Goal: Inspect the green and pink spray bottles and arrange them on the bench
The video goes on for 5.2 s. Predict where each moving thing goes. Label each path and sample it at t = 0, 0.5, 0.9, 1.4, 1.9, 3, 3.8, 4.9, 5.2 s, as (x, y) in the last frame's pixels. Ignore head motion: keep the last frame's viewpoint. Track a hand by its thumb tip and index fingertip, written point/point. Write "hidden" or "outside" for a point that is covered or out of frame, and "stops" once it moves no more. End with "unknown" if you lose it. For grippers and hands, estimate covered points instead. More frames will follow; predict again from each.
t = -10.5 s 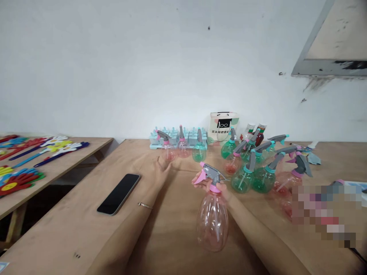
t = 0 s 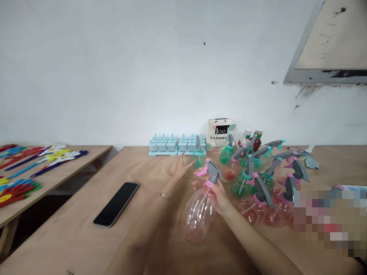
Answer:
pink spray bottle: (199, 212) (212, 172) (213, 156) stops
green spray bottle: (198, 157) (192, 162) (184, 189) (182, 195) (181, 198) (192, 248) hidden (169, 187) (147, 171)
left hand: (195, 161)/(186, 152) (198, 156)/(192, 153) (187, 179)/(179, 175) (186, 183)/(175, 169) (186, 187)/(180, 170) (189, 204)/(203, 206) unknown
right hand: (207, 180)/(200, 175) (210, 167)/(226, 156) (208, 149)/(221, 145) (209, 147)/(225, 144) (197, 177)/(203, 165) (205, 211)/(203, 194) (205, 211)/(204, 195) (209, 144)/(225, 142) (210, 140)/(226, 138)

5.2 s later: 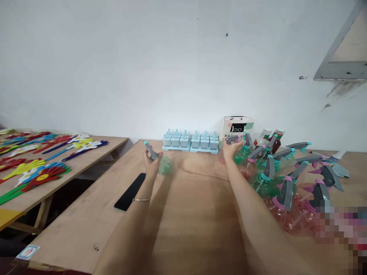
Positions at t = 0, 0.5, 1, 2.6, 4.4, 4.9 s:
pink spray bottle: (275, 210) (275, 210) (275, 210) (243, 201) (238, 196) (237, 195)
pink spray bottle: (227, 152) (222, 154) (212, 169) (206, 198) (205, 190) (144, 161)
green spray bottle: (163, 164) (161, 153) (169, 152) stops
left hand: (162, 152)/(152, 147) (164, 143)/(147, 138) (181, 159)/(166, 148) (208, 168)/(214, 166) (211, 172)/(209, 164) (138, 149)/(128, 143)
right hand: (224, 138)/(242, 137) (219, 146)/(232, 141) (207, 162)/(220, 151) (238, 207)/(250, 191) (235, 202)/(244, 186) (235, 202)/(243, 185)

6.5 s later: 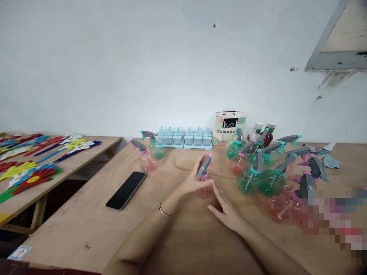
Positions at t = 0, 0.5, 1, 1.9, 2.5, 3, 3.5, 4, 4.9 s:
pink spray bottle: (204, 185) (199, 188) (198, 189) (202, 208) (199, 201) (196, 199) (186, 178) (179, 165) (171, 152)
green spray bottle: (249, 180) (250, 179) (234, 183) (233, 183) (233, 183) (233, 183) (233, 182) (232, 183) (216, 185)
left hand: (215, 182)/(207, 154) (210, 178)/(211, 163) (206, 182)/(210, 171) (208, 176)/(211, 177) (204, 173)/(205, 176) (204, 172)/(203, 173) (193, 163)/(192, 158) (185, 161)/(178, 151) (178, 152)/(163, 150)
right hand: (210, 206)/(213, 184) (248, 181)/(269, 172) (230, 187)/(240, 173) (230, 188)/(239, 173) (230, 189)/(239, 174) (230, 189)/(239, 174) (230, 189)/(239, 174) (229, 189)/(238, 174) (216, 193)/(224, 174)

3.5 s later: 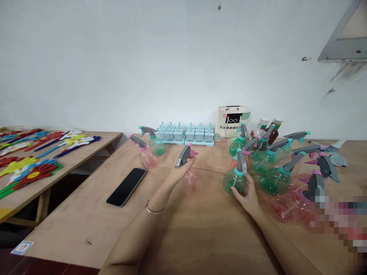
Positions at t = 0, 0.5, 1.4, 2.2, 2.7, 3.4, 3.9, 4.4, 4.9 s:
pink spray bottle: (188, 176) (180, 161) (173, 148) stops
green spray bottle: (236, 180) (235, 181) (218, 183) (196, 190) (197, 193) (202, 194) (207, 208) (210, 201) (210, 207)
pink spray bottle: (243, 160) (243, 160) (243, 160) (243, 160) (243, 163) (226, 181) stops
left hand: (195, 160)/(194, 156) (187, 157)/(179, 147) (179, 148)/(164, 146) (203, 178)/(197, 162) (204, 187)/(203, 163) (206, 166)/(210, 164) (220, 184)/(218, 178) (218, 177)/(218, 170) (223, 182)/(225, 174)
right hand: (232, 187)/(242, 172) (231, 187)/(241, 172) (218, 191)/(227, 172) (233, 176)/(249, 164) (233, 162)/(251, 154) (220, 185)/(230, 167) stops

